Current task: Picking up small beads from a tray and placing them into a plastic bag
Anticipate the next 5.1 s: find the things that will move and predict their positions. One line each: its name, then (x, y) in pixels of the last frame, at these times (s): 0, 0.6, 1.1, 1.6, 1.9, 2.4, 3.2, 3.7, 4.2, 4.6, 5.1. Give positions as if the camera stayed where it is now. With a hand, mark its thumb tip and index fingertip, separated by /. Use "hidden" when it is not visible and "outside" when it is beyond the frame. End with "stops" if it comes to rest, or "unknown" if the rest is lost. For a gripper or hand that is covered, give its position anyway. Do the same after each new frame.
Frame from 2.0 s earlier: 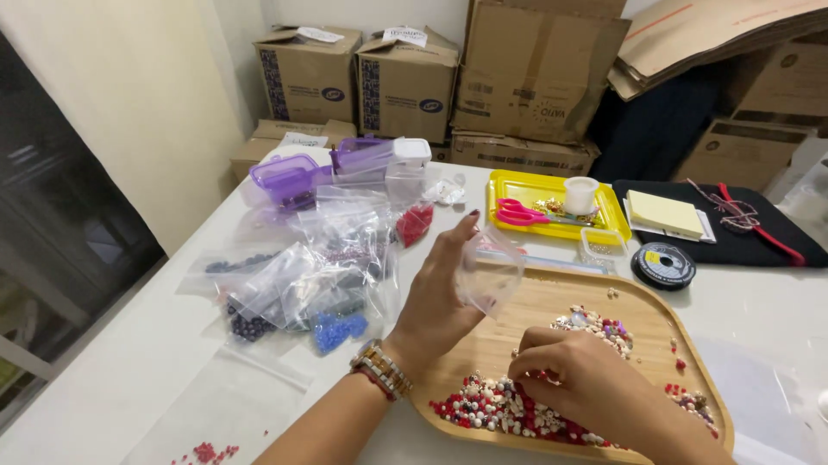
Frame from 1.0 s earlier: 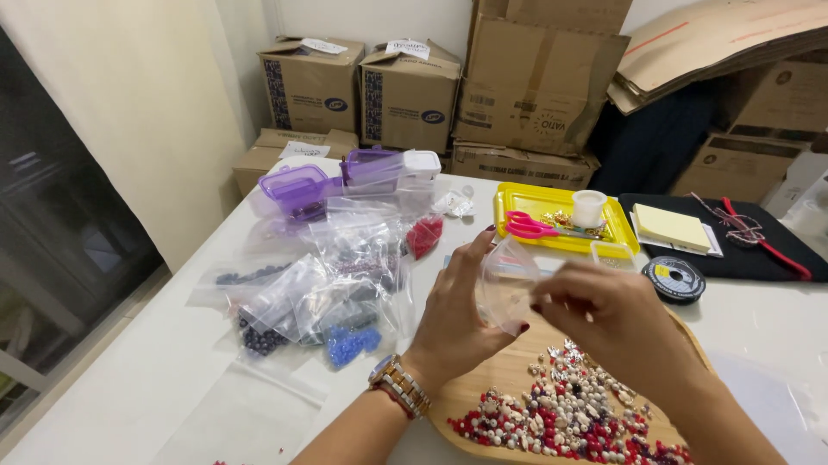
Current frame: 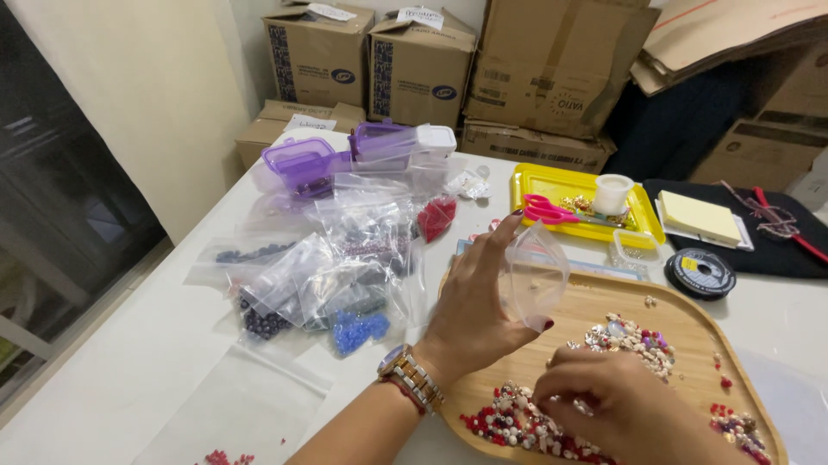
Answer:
right hand: (542, 398)/(536, 404) (546, 384)/(545, 387) (510, 428)/(505, 434) (506, 431)/(502, 437) (500, 435)/(494, 436) (562, 275)/(555, 271) (513, 426)/(504, 434) (553, 304)/(552, 309) (541, 390)/(542, 401) (529, 413)/(513, 416) (531, 401)/(520, 407)

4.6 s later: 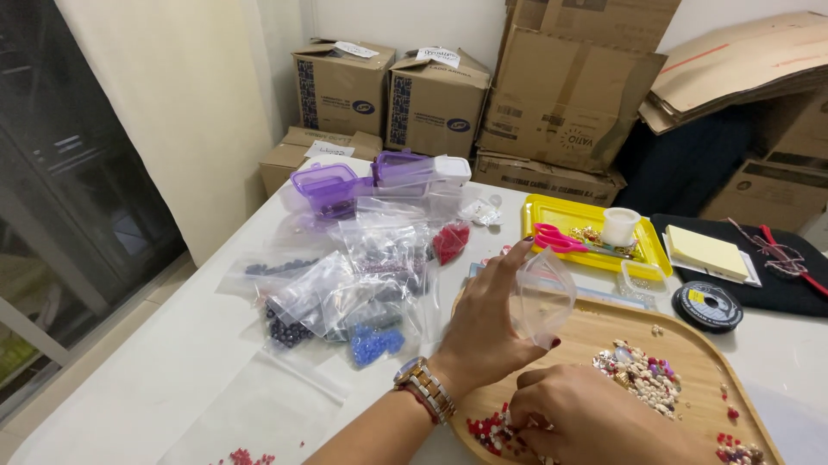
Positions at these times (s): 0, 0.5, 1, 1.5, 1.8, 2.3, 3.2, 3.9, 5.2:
right hand: (535, 434)/(519, 436) (537, 421)/(527, 426) (539, 431)/(534, 441) (550, 323)/(545, 310) (501, 434)/(491, 436) (506, 424)/(502, 427) (501, 441)/(492, 445) (554, 303)/(548, 303) (570, 307)/(562, 299)

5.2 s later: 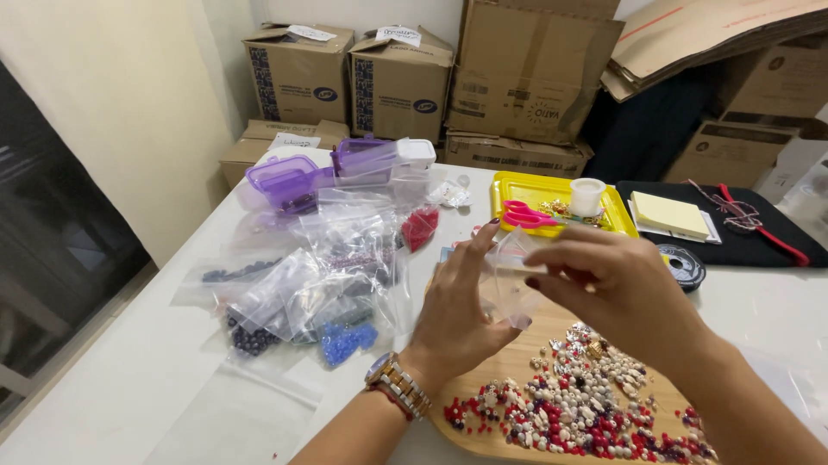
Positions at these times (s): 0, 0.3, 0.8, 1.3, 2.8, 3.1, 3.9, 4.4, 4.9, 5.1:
right hand: (536, 284)/(528, 276) (539, 392)/(536, 395) (545, 385)/(547, 390) (564, 297)/(563, 298) (544, 390)/(541, 390) (518, 434)/(503, 438) (551, 398)/(541, 405) (562, 307)/(562, 295) (533, 409)/(533, 414) (524, 410)/(528, 418)

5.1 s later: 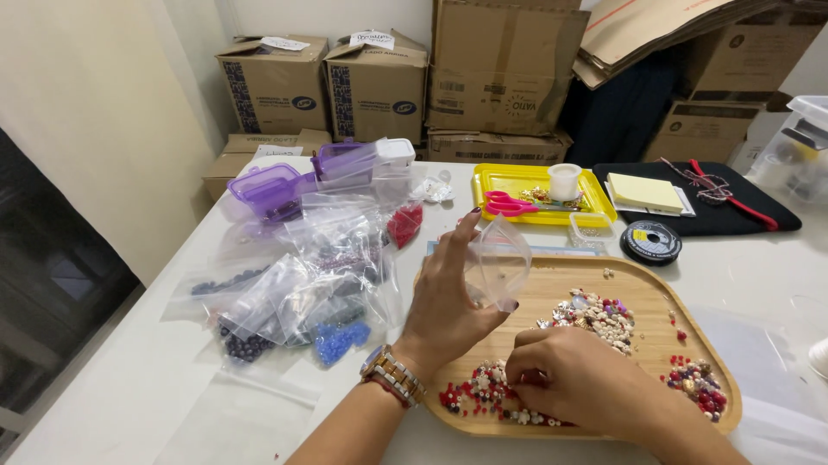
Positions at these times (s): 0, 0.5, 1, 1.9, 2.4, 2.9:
right hand: (515, 390)/(520, 397) (525, 260)/(519, 256) (520, 415)/(521, 421) (511, 276)/(512, 275) (579, 423)/(560, 390) unknown

